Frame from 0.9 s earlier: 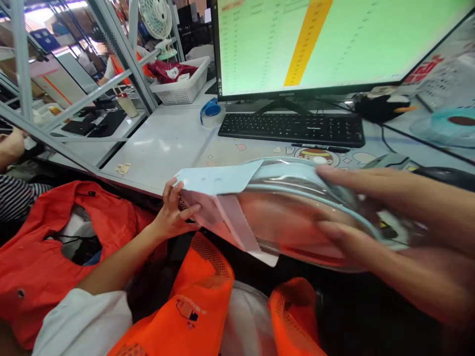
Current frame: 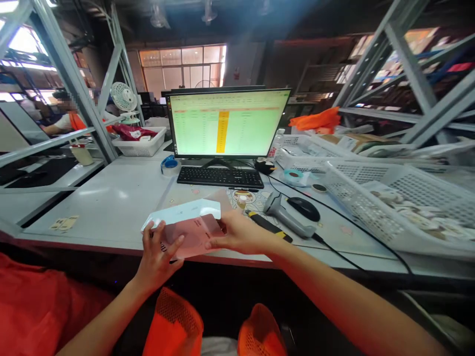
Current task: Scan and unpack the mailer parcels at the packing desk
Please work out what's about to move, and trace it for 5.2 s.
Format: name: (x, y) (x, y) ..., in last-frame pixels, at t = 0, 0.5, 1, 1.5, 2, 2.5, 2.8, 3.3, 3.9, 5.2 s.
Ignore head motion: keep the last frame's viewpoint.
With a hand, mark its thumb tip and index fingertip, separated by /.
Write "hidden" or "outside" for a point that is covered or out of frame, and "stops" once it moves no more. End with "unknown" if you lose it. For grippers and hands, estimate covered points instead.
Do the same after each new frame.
small white bottle: (241, 204) (241, 204) (241, 204) (222, 196) (221, 197) (225, 196) (245, 206) hidden hidden hidden
gray barcode scanner: (286, 215) (286, 215) (286, 215) (276, 208) (259, 196) (261, 201) (270, 199) stops

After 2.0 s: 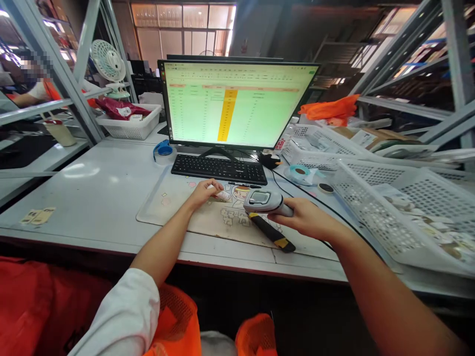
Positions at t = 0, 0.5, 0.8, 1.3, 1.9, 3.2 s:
small white bottle: (220, 195) (224, 195) (247, 208) hidden hidden hidden
gray barcode scanner: (269, 203) (266, 203) (283, 208) stops
left hand: (219, 190)/(216, 190) (224, 192)/(223, 190) (245, 206)/(240, 203) (250, 205)/(247, 193) (240, 201)/(239, 200) (241, 202)/(239, 202)
right hand: (268, 216)/(271, 216) (268, 212)/(270, 208) (248, 220)/(246, 199) (406, 186)/(380, 192) (303, 206)/(302, 197) (304, 206)/(301, 198)

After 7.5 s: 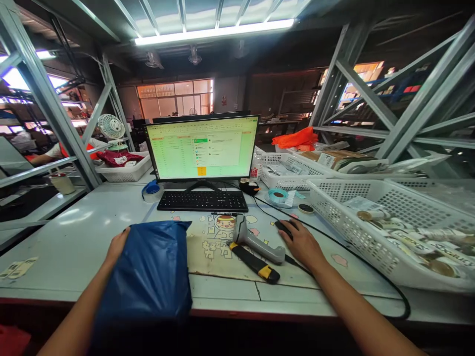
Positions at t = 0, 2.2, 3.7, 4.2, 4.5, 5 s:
gray barcode scanner: (254, 240) (254, 240) hidden (257, 229) (259, 231) (264, 236)
blue plastic mailer bag: (148, 279) (152, 223) (175, 266) (161, 220) (152, 219) (136, 216)
left hand: (137, 226)/(133, 237) (106, 189)/(118, 194) (194, 315)/(202, 285) (131, 227)/(135, 229) unknown

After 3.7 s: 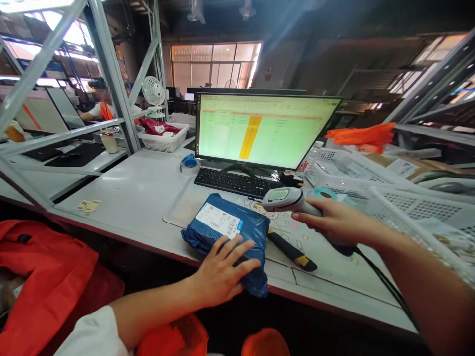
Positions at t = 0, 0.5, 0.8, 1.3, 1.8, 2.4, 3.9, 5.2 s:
gray barcode scanner: hidden (304, 223) (306, 227) (311, 234) (315, 241) stops
blue plastic mailer bag: (226, 237) (214, 195) (203, 191) (187, 186) (202, 203) (204, 210) (181, 238) hidden
black and yellow utility knife: (292, 251) (292, 251) (292, 251) (292, 251) (289, 244) (270, 246) (286, 253) (286, 253)
left hand: (243, 280)/(256, 259) (189, 195)/(188, 197) unknown

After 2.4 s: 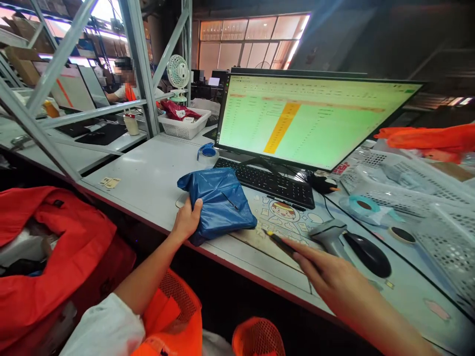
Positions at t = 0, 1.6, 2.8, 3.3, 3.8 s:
blue plastic mailer bag: (219, 202) (194, 224) hidden hidden hidden
black and yellow utility knife: (288, 249) (305, 259) stops
brown cardboard box: hidden (212, 276) hidden hidden (229, 209)
left hand: (198, 199)/(196, 196) (163, 248)/(190, 247) unknown
right hand: (289, 248)/(276, 233) (206, 238)/(201, 216) unknown

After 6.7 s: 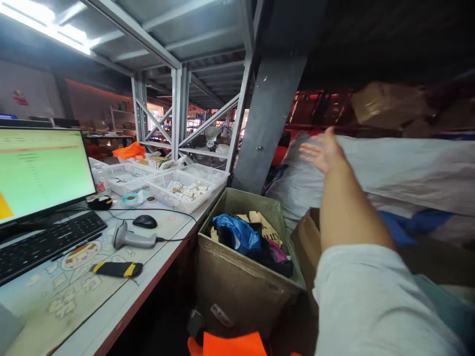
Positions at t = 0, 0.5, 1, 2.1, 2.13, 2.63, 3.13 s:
gray barcode scanner: (132, 237) (132, 237) (122, 233) (91, 272) (90, 273) (122, 235) (130, 234)
right hand: (329, 126)/(302, 142) (146, 231)/(145, 222) (122, 243)/(131, 233) (100, 280)/(103, 281) (99, 281)/(102, 283) (122, 241)/(129, 233) (60, 246)/(57, 239)

